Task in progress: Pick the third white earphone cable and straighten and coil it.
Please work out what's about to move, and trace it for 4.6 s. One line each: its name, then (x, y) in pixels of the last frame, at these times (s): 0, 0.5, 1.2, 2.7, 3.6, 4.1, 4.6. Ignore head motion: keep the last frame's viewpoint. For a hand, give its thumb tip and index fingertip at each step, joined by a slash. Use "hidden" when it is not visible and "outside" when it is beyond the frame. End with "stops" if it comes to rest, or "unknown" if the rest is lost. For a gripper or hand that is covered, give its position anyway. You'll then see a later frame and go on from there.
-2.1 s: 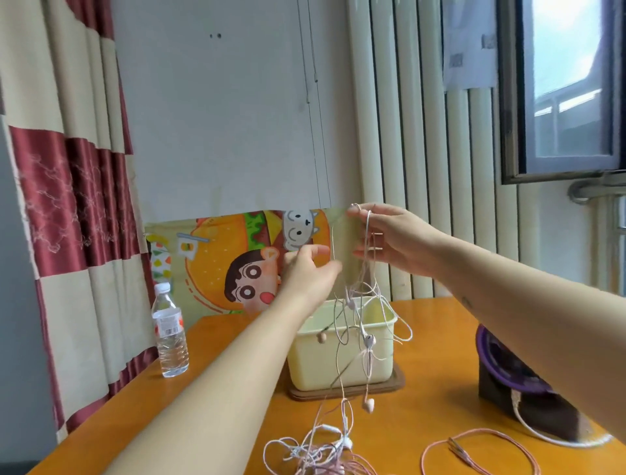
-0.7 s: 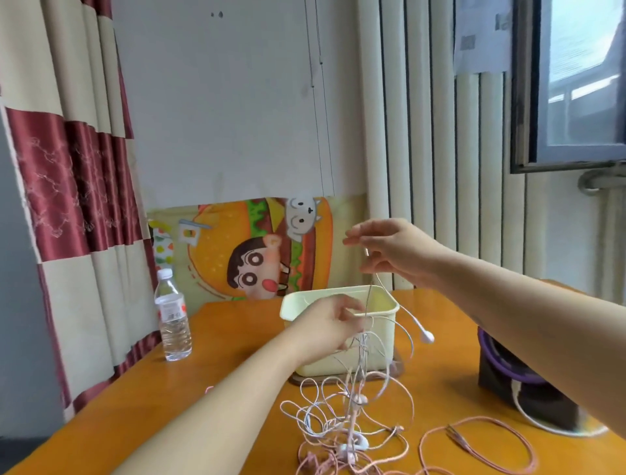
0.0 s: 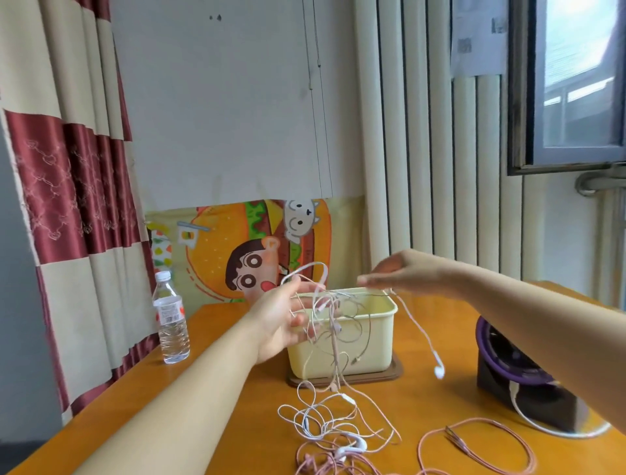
white wired earphones: (337, 309) (324, 287) (334, 280) (358, 300) (333, 295) (322, 289) (345, 298)
pinkish-white wired earphones: (337, 362) (329, 351) (334, 330) (353, 374) (378, 391) (327, 389) (341, 403)
left hand: (302, 279)/(327, 291) (268, 241)/(318, 275) (239, 286)/(267, 289) (289, 321)/(308, 303) (265, 262)/(279, 267) (254, 263)/(268, 256) (340, 341)/(340, 338)
right hand: (353, 284)/(364, 285) (355, 271)/(366, 298) (416, 248)/(421, 253) (349, 243)/(345, 233) (361, 307)/(375, 315) (379, 277)/(373, 284) (347, 231)/(338, 283)

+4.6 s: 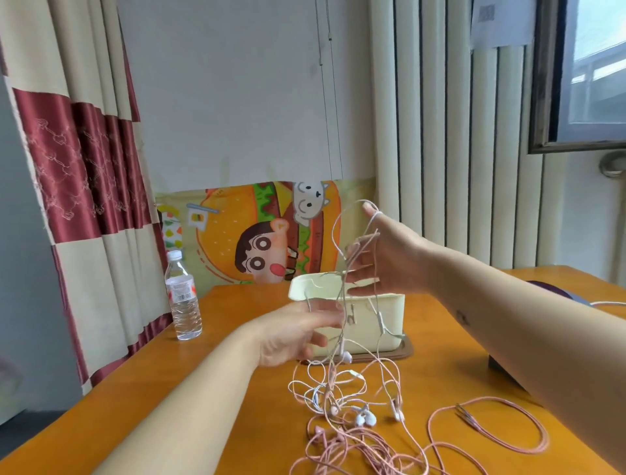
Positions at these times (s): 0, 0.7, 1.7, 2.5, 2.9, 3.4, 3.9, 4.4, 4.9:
white wired earphones: (357, 274) (370, 284) (369, 228) (368, 256) (371, 259) (361, 274) (382, 247) (371, 230) (365, 221)
pinkish-white wired earphones: (352, 377) (360, 367) (330, 317) (333, 325) (337, 325) (319, 318) (354, 320) (335, 298) (337, 315)
left hand: (352, 317)/(351, 315) (315, 292)/(329, 297) (326, 199)/(334, 205) (344, 256)/(346, 260) (353, 261)/(351, 262) (330, 240)/(335, 247) (315, 248)/(321, 250) (318, 156)/(330, 159) (322, 252)/(316, 248)
right hand: (360, 206)/(350, 258) (337, 258)/(346, 212) (363, 221)/(358, 187) (348, 229)/(348, 231) (351, 237)/(350, 234) (350, 262)/(355, 262) (367, 215)/(373, 232) (339, 197)/(353, 218) (343, 182)/(345, 201)

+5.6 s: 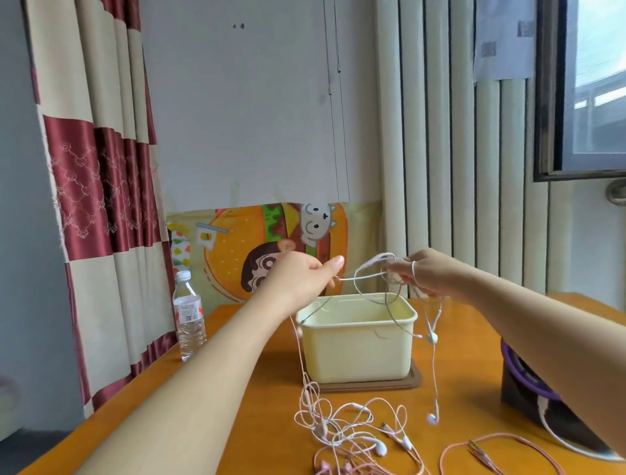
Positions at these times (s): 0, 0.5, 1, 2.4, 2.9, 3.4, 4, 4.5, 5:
white wired earphones: (403, 294) (420, 331) (388, 306) (344, 256) (289, 335) (297, 356) (291, 393) (297, 398) (304, 390)
pinkish-white wired earphones: (308, 377) (330, 383) (383, 474) (430, 422) (430, 422) hidden hidden hidden hidden
tangle of pink and white cables: (352, 446) (352, 446) outside (435, 428) stops
left hand: (340, 253)/(331, 283) (310, 238)/(317, 257) outside/(352, 396) (315, 260)/(325, 261) (241, 303)/(261, 305) (249, 334)/(276, 331) (254, 338)/(275, 333) (246, 341)/(264, 330) (280, 344)/(286, 355)
right hand: (383, 259)/(397, 283) (403, 292)/(409, 305) (371, 265)/(382, 288) (325, 205)/(349, 228) (300, 319)/(289, 313) (332, 324)/(310, 315) (325, 382)/(308, 370) (301, 388)/(297, 391) (319, 362)/(315, 368)

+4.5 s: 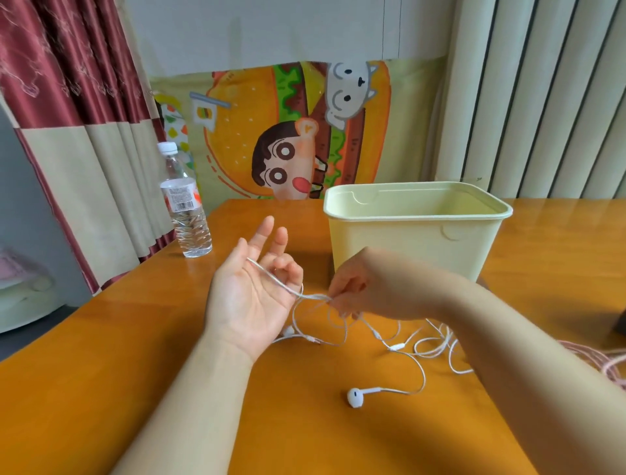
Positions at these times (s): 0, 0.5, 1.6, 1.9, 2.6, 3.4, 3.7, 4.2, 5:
white wired earphones: (328, 313) (340, 305) (363, 282) (353, 294) (360, 281) (350, 271) (353, 261) (344, 291) (342, 297)
left hand: (252, 233)/(278, 218) (303, 238)/(313, 256) (315, 267)/(327, 275) (314, 267)/(329, 269) (322, 260)/(330, 278) (292, 243)/(317, 243) (271, 244)/(289, 245) (322, 253)/(325, 252) (328, 264)/(337, 261)
right hand: (334, 301)/(327, 304) (362, 268)/(357, 275) (377, 233)/(366, 241) (361, 258)/(356, 253) (385, 221)/(373, 213) (377, 227)/(365, 225) (390, 215)/(390, 202) (356, 236)/(346, 220) (366, 220)/(366, 194)

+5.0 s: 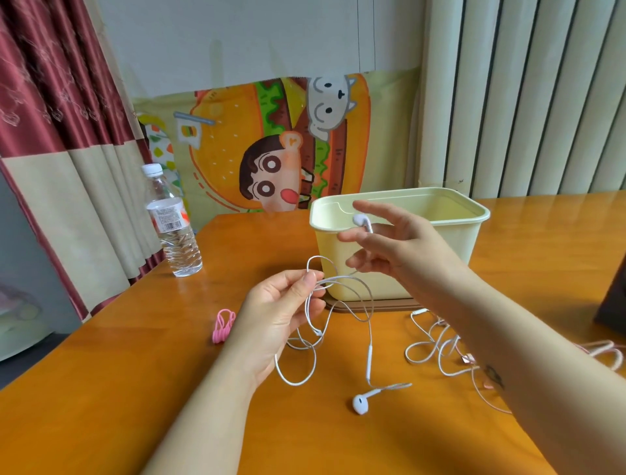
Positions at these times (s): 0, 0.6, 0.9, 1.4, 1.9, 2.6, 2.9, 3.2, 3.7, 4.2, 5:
white wired earphones: (331, 309) (336, 314) (330, 329) (323, 334) (322, 329) (325, 302) (350, 274) (356, 266) (330, 290) (334, 324) (338, 264)
left hand: (315, 277)/(324, 273) (323, 287)/(330, 277) (312, 274)/(324, 301) (306, 281)/(322, 315) (282, 261)/(295, 240) (254, 246)/(274, 243) (272, 254)/(284, 249) (325, 285)/(348, 309) (331, 274)/(318, 268) (314, 266)/(325, 243) (250, 256)/(260, 245)
right hand: (350, 232)/(348, 207) (339, 245)/(342, 245) (336, 282)/(325, 276) (326, 308)/(327, 307) (349, 332)/(348, 329) (357, 263)/(363, 273) (380, 228)/(387, 247) (390, 196)/(367, 222) (335, 246)/(326, 276) (327, 245)/(327, 277) (426, 184)/(436, 197)

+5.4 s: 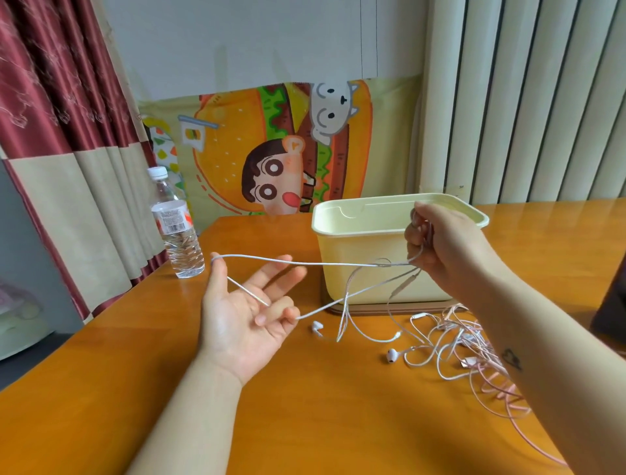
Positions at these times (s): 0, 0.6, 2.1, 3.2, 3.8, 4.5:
white wired earphones: (352, 284) (351, 282) (380, 301) (381, 233) (391, 300) (370, 255)
left hand: (223, 249)/(291, 259) (276, 272)/(286, 293) (310, 128)/(355, 158) (178, 271)/(156, 299) (306, 230)/(334, 253) (149, 223)/(187, 243)
right hand: (413, 207)/(417, 222) (383, 205)/(374, 234) (350, 203)/(352, 239) (493, 177)/(472, 195) (399, 194)/(407, 239) (478, 213)/(475, 234)

